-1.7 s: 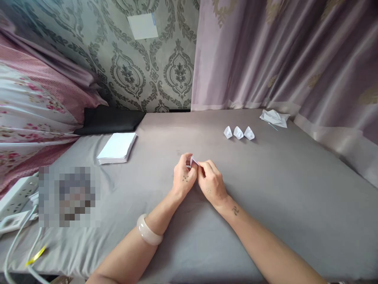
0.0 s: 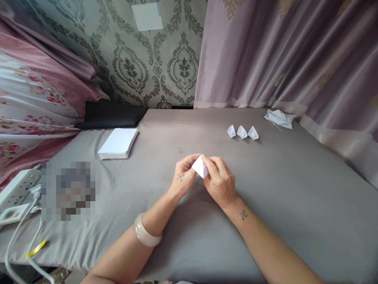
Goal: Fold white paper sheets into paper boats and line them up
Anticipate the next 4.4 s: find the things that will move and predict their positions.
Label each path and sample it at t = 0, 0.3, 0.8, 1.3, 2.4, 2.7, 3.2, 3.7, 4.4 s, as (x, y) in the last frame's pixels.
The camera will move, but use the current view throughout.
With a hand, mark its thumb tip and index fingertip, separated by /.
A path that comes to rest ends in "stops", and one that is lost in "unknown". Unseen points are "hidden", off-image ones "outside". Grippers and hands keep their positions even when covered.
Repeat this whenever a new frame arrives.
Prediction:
left hand: (204, 165)/(206, 159) (199, 165)/(206, 160) (201, 159)/(202, 156) (200, 159)/(202, 162) (198, 165)/(192, 169) (195, 166)/(200, 167) (198, 174)/(200, 176) (197, 169)/(198, 171) (194, 165)/(194, 168)
right hand: (211, 168)/(202, 156) (210, 171)/(200, 157) (205, 161)/(201, 164) (207, 161)/(204, 164) (205, 163)/(203, 165) (208, 171)/(198, 168) (208, 180)/(198, 171) (205, 171)/(202, 170) (208, 166)/(205, 172)

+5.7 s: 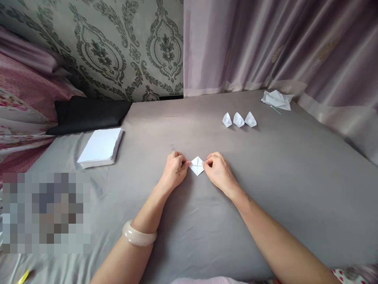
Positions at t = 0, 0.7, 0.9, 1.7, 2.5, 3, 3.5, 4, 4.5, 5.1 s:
left hand: (188, 162)/(187, 167) (187, 163)/(193, 164) (190, 171)/(194, 171) (191, 165)/(189, 164) (203, 164)/(198, 161) (195, 165)/(198, 162) (195, 164)/(196, 164) (189, 168)/(190, 170) (186, 165)/(187, 168) (188, 165)/(186, 169)
right hand: (206, 163)/(206, 168) (207, 162)/(208, 163) (205, 166)/(198, 161) (216, 169)/(204, 166) (204, 161)/(202, 160) (205, 162)/(201, 153) (204, 163)/(200, 164) (201, 166)/(200, 167) (201, 162)/(201, 165) (200, 162)/(202, 166)

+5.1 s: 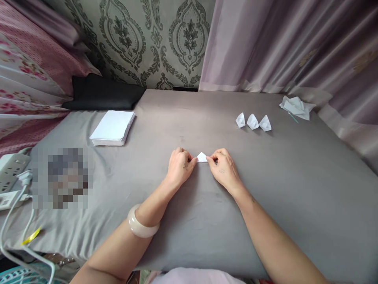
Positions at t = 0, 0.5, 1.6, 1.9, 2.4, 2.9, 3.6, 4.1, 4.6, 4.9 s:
white folded paper boat: (201, 158) (202, 158) (202, 158) (201, 158) (206, 157) (208, 154) (205, 155) (206, 158) (205, 156) (208, 158)
left hand: (195, 159)/(193, 163) (195, 159)/(192, 162) (193, 175)/(196, 177) (195, 163)/(193, 169) (206, 160)/(200, 162) (209, 157)/(207, 149) (212, 159)/(208, 145) stops
right hand: (208, 158)/(210, 162) (209, 157)/(211, 161) (213, 169)/(207, 160) (212, 167)/(207, 161) (207, 159)/(210, 160) (214, 157)/(213, 153) (211, 162)/(208, 164) (206, 165)/(204, 153) (206, 165)/(205, 153) (215, 157)/(210, 152)

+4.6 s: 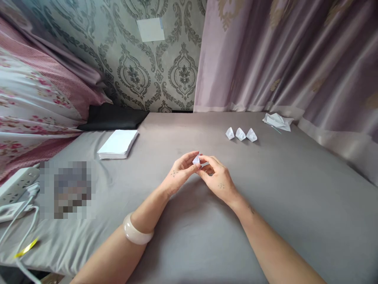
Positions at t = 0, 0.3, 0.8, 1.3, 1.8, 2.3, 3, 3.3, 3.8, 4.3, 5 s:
white folded paper boat: (197, 161) (199, 162) (201, 163) (204, 164) (206, 164) (207, 162) (203, 169) (203, 170) stops
left hand: (201, 164)/(201, 152) (200, 163)/(201, 152) (204, 169)/(205, 155) (206, 171)/(208, 156) (206, 169)/(207, 158) (204, 165)/(205, 162) (202, 164)/(202, 168) (203, 165)/(199, 171) (203, 166)/(201, 168) (205, 176)/(205, 169) (205, 173)/(204, 171)
right hand: (198, 168)/(197, 159) (205, 161)/(201, 157) (205, 161)/(203, 160) (206, 161)/(206, 162) (207, 162)/(207, 164) (209, 159)/(208, 161) (205, 163)/(202, 170) (205, 164)/(204, 171) (204, 163)/(203, 171) (206, 169)/(204, 167) (204, 169)/(202, 172)

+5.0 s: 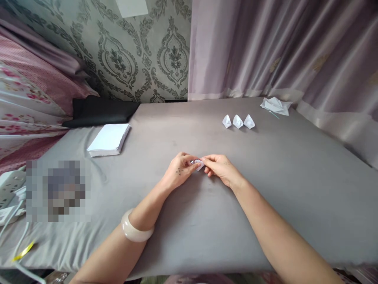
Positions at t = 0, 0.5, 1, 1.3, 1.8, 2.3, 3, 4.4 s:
left hand: (202, 164)/(202, 162) (201, 164)/(202, 163) (197, 164)/(200, 164) (192, 164)/(199, 161) (191, 169)/(196, 172) (194, 177)/(195, 177) (196, 176)/(202, 175) (195, 168)/(197, 170)
right hand: (201, 159)/(199, 162) (199, 161)/(198, 162) (201, 164)/(199, 166) (203, 167)/(198, 170) (207, 169)/(204, 174) (207, 172)/(203, 173) (211, 172)/(206, 178) (203, 169)/(200, 173)

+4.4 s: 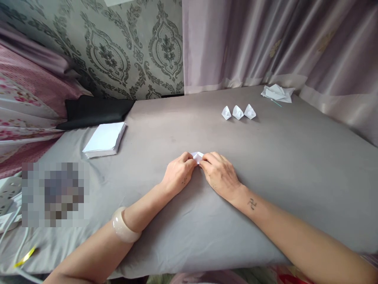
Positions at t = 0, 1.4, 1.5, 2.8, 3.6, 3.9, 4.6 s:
left hand: (195, 163)/(197, 165) (196, 161)/(195, 165) (195, 161)/(195, 166) (195, 158)/(197, 153) (198, 153)/(203, 152) (196, 151)/(202, 151) (199, 157)/(203, 155)
right hand: (203, 164)/(201, 168) (206, 165)/(202, 171) (207, 165)/(202, 171) (199, 165)/(199, 166) (201, 156)/(200, 160) stops

